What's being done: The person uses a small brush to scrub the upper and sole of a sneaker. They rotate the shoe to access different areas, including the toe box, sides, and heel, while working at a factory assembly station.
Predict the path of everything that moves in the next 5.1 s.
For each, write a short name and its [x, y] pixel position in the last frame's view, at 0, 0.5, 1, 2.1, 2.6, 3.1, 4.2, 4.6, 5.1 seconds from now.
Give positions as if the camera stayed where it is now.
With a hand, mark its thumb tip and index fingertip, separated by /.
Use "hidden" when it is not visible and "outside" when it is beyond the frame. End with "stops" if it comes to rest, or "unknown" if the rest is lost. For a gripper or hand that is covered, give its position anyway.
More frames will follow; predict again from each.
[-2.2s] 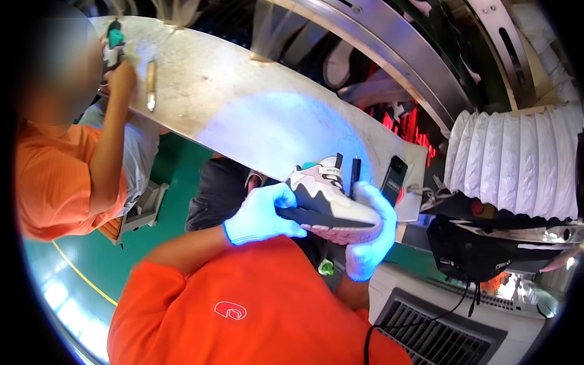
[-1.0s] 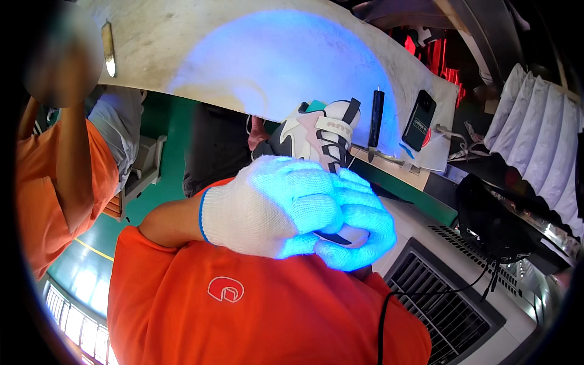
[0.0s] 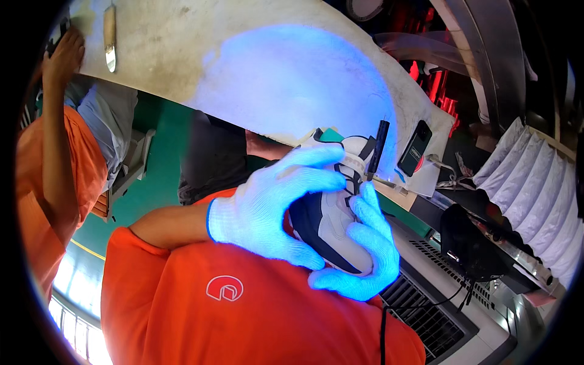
white, pink and black sneaker with sole: [330, 205] [332, 183] [347, 174] [319, 128] [314, 130] [316, 130] [365, 114] [403, 151] [401, 165]
left hand: [315, 255]/[334, 191] [309, 250]/[315, 236] [350, 232]/[365, 202] [297, 161]/[306, 138] [288, 160]/[301, 139] [300, 161]/[312, 135] [352, 160]/[380, 90] [385, 172]/[392, 108] [392, 211]/[414, 133]
right hand: [308, 274]/[350, 237] [313, 270]/[350, 226] [347, 247]/[378, 222] [318, 173]/[338, 135] [322, 177]/[337, 137] [323, 175]/[340, 125] [377, 95]/[361, 70] [423, 190]/[431, 113] [405, 203]/[416, 112]

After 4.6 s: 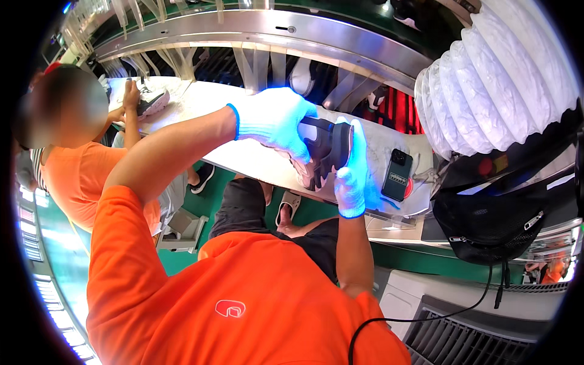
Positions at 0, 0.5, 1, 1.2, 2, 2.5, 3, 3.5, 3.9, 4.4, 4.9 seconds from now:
white, pink and black sneaker with sole: [324, 149] [319, 154] [319, 174] [320, 172] [339, 175] [350, 175] [332, 196] [312, 199] [275, 165] [264, 156] [260, 156]
black-handled brush tool: [349, 171] [349, 171] [349, 171] [349, 171] [349, 171] [349, 171] [349, 171] [349, 171] [349, 171] [310, 155] [290, 141]
left hand: [304, 159]/[304, 127] [305, 175]/[313, 129] [290, 189]/[307, 145] [287, 185]/[306, 144] [307, 182]/[318, 153] [326, 180]/[326, 160] [320, 223]/[336, 188] [298, 238]/[313, 206] [258, 207]/[263, 134] [242, 195]/[254, 127] [256, 197]/[261, 128]
right hand: [350, 168]/[353, 124] [335, 181]/[343, 129] [315, 222]/[342, 147] [321, 221]/[341, 152] [363, 198]/[371, 142] [370, 178]/[387, 151] [357, 214]/[368, 179] [331, 217]/[342, 197] [337, 167]/[364, 153] [329, 123]/[319, 128] [326, 109]/[304, 115]

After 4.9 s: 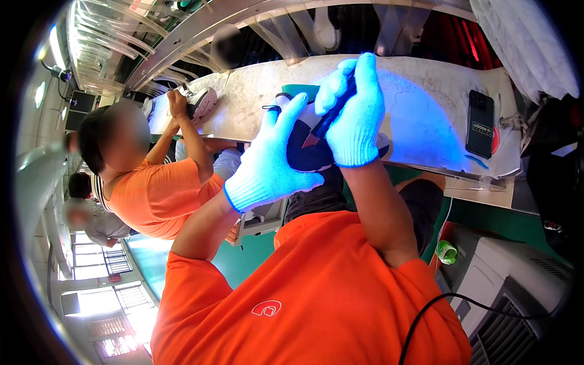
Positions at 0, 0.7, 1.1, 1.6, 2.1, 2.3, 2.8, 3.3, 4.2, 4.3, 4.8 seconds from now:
white, pink and black sneaker with sole: [310, 132] [305, 134] [304, 133] [304, 132] [305, 132] [304, 135] [310, 133] [314, 129] [346, 123] [350, 125] [359, 129]
black-handled brush tool: [334, 109] [341, 113] [337, 117] [329, 116] [327, 115] [323, 117] [342, 119] [337, 112] [396, 98] [396, 98] [419, 124]
left hand: [316, 179]/[303, 99] [310, 183]/[293, 114] [304, 171]/[290, 118] [296, 156]/[291, 117] [294, 151]/[289, 110] [296, 159]/[285, 105] [305, 159]/[284, 98] [312, 145]/[292, 102] [310, 148]/[310, 109] [318, 157]/[319, 106] [349, 153]/[353, 85]
right hand: [372, 56]/[345, 70] [373, 66]/[350, 80] [367, 68]/[347, 79] [354, 64]/[335, 76] [342, 64]/[331, 77] [334, 68]/[322, 80] [371, 73]/[356, 81] [361, 63]/[348, 74] [378, 102]/[385, 103] [376, 105]/[384, 106] [418, 82]/[415, 89]

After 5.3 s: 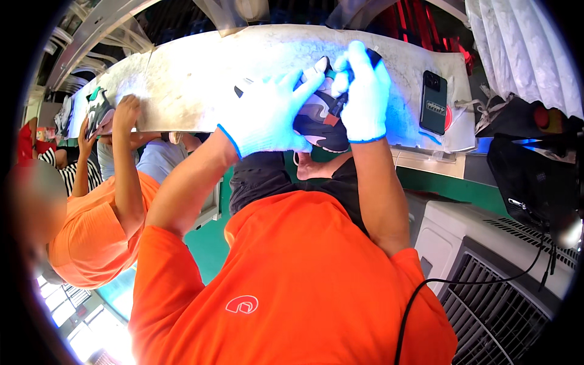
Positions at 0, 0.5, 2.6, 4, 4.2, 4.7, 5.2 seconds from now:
white, pink and black sneaker with sole: [312, 109] [316, 110] [302, 109] [309, 120] [306, 122] [302, 128] [300, 123]
black-handled brush tool: [347, 93] [365, 102] [351, 110] [352, 147] [354, 155] [346, 161] [347, 130]
left hand: [303, 136]/[322, 65] [307, 141]/[322, 67] [301, 141]/[282, 82] [302, 145]/[280, 85] [302, 146]/[282, 89] [303, 149]/[278, 97] [305, 151]/[266, 89]
right hand: [352, 45]/[342, 55] [394, 62]/[380, 75] [312, 143]/[357, 80] [363, 101]/[356, 100] [375, 110]/[367, 111] [378, 130]/[372, 126] [367, 94]/[358, 105]

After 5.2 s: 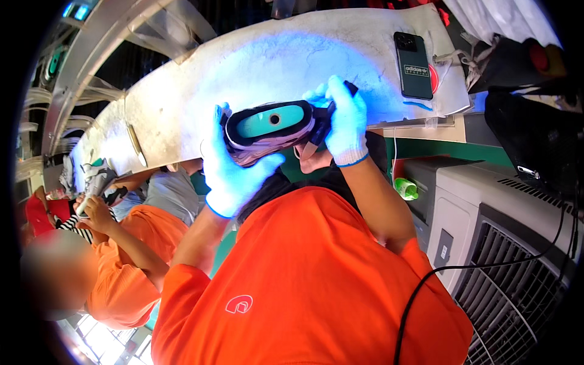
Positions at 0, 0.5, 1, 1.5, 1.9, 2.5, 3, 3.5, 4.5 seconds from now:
white, pink and black sneaker with sole: [271, 130] [273, 126] [262, 145] [262, 147] [264, 142] [270, 72] [276, 68] [279, 67] hidden
black-handled brush tool: [324, 123] [370, 132] [296, 71] [289, 71] [223, 74] [340, 152] [325, 138] stops
left hand: [284, 157]/[226, 109] [281, 148]/[243, 106] [275, 174]/[251, 144] [261, 169]/[257, 156] [274, 167]/[263, 149] [268, 103]/[253, 43] [259, 99]/[250, 46] [260, 97]/[252, 47] outside
right hand: [335, 78]/[329, 93] [321, 77]/[316, 91] [287, 105]/[281, 108] [275, 110]/[267, 112] [254, 115]/[260, 113] [345, 73]/[340, 80] [310, 94]/[315, 94] [327, 87]/[335, 85] unknown

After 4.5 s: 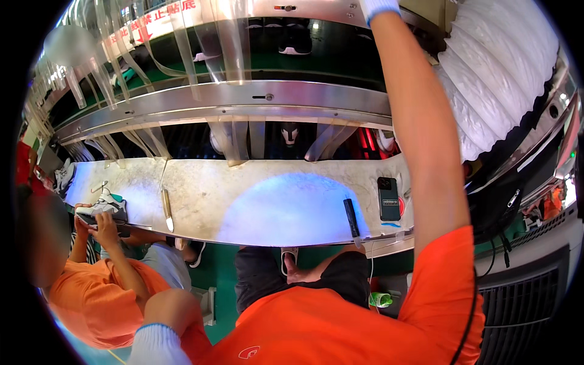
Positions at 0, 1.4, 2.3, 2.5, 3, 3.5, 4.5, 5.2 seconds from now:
sneaker upper on green last: hidden hidden [285, 143] [273, 140] [268, 166] [261, 209] [260, 253] [297, 223]
black and pink shoe sole: hidden [283, 38] [285, 37] [286, 33] [292, 35] [292, 54] [307, 220] [321, 252]
left hand: outside [289, 271]/[301, 243] [288, 156]/[279, 132] [272, 130]/[258, 116] [265, 164]/[271, 146] [281, 228]/[275, 200] [263, 284]/[271, 282] [304, 234]/[293, 213]
right hand: outside [305, 57]/[306, 55] [299, 56]/[303, 55] [290, 56]/[297, 54] [298, 55]/[303, 53] [308, 65]/[311, 56] [317, 257]/[319, 236] [333, 246]/[334, 223]

